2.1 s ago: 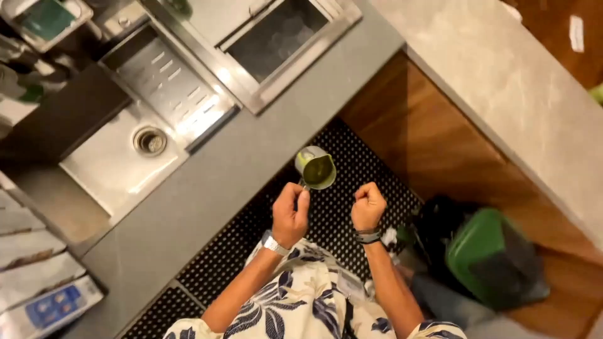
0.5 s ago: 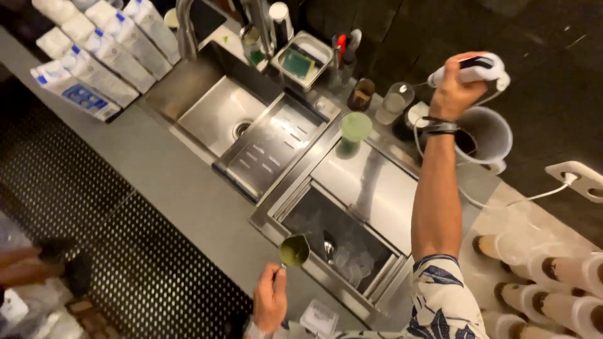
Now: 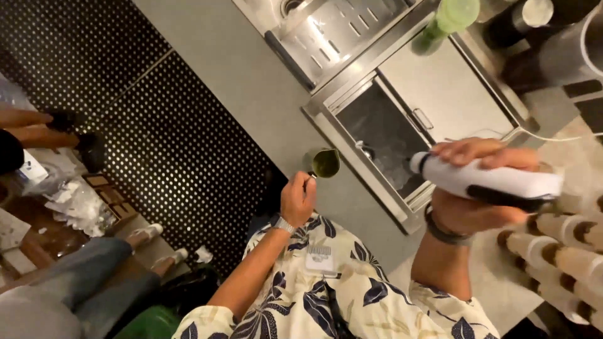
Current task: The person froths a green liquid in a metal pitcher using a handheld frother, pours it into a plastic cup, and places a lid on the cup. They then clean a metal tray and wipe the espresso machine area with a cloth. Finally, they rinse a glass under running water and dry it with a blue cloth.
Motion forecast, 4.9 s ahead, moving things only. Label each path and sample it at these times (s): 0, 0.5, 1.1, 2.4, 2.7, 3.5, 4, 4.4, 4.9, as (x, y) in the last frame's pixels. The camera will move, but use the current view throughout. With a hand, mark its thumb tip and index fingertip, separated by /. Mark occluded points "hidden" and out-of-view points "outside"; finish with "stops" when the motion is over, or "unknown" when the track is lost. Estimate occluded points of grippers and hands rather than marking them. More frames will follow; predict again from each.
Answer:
small metal pitcher: (323, 163) (325, 186) (329, 195) (291, 211) (295, 218) (288, 219) (286, 220) stops
white corded handheld frother: (482, 181) (385, 214) (398, 237) (350, 245) (354, 251) (342, 262) (337, 266) (335, 265) (331, 263)
left hand: (311, 181)/(310, 188) (315, 206)/(313, 212) (320, 214)/(316, 220) (292, 235)/(292, 240) (293, 241)/(294, 248) (285, 241)/(287, 246) (280, 241)/(284, 243) stops
right hand: (513, 222)/(489, 163) (360, 212)/(372, 202) (377, 234)/(390, 224) (331, 252)/(344, 236) (336, 257)/(349, 241) (316, 272)/(329, 258) (311, 277)/(323, 262) (310, 274)/(322, 260) (305, 273)/(319, 260)

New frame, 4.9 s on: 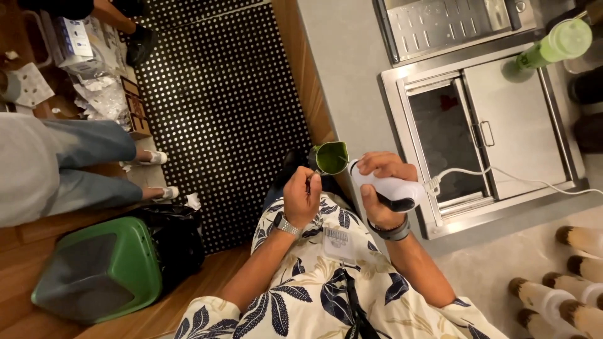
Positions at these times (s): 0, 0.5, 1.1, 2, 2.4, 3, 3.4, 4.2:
small metal pitcher: (329, 157) (328, 159) (325, 158) (299, 157) (330, 162) (334, 166) (335, 166) (340, 169)
white corded handheld frother: (388, 186) (390, 190) (386, 190) (366, 174) (393, 193) (401, 200) (401, 200) (410, 201)
left hand: (316, 175)/(315, 183) (318, 176)/(314, 184) (314, 176)/(311, 184) (287, 177)/(291, 185) (316, 180)/(314, 188) (317, 181)/(315, 189) stops
right hand: (361, 183)/(380, 177) (366, 187)/(383, 179) (361, 187)/(378, 179) (350, 175)/(365, 160) (376, 194)/(391, 181) (384, 201)/(399, 188) (385, 202)/(399, 189) (394, 197)/(409, 190)

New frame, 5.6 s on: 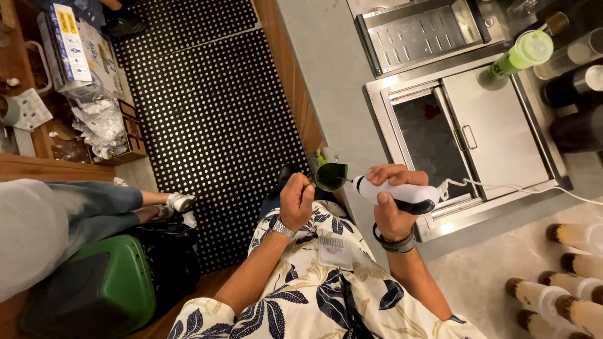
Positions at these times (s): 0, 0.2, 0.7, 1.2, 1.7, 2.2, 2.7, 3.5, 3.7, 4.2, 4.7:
white corded handheld frother: (397, 194) (397, 194) (396, 194) (396, 191) (397, 193) (394, 191) (390, 190) (385, 186) (384, 184) stops
right hand: (380, 191)/(394, 185) (382, 193)/(396, 186) (378, 191)/(393, 183) (375, 192)/(390, 182) (382, 193)/(394, 181) (370, 191)/(388, 181) (370, 186)/(385, 180) (366, 179)/(382, 174) stops

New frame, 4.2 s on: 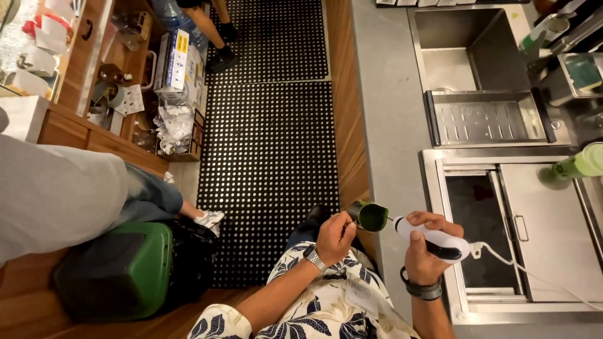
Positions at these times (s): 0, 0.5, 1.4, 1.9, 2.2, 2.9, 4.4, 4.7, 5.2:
small metal pitcher: (368, 215) (369, 216) (372, 220) (371, 220) (371, 219) (375, 223) stops
white corded handheld frother: (432, 239) (431, 241) (432, 249) (435, 248) (434, 248) (439, 250) (447, 255) stops
right hand: (416, 233)/(433, 227) (416, 235)/(432, 230) (416, 243)/(431, 238) (419, 240)/(437, 236) (416, 238)/(430, 237) (425, 241)/(438, 241) (433, 249)/(447, 247) stops

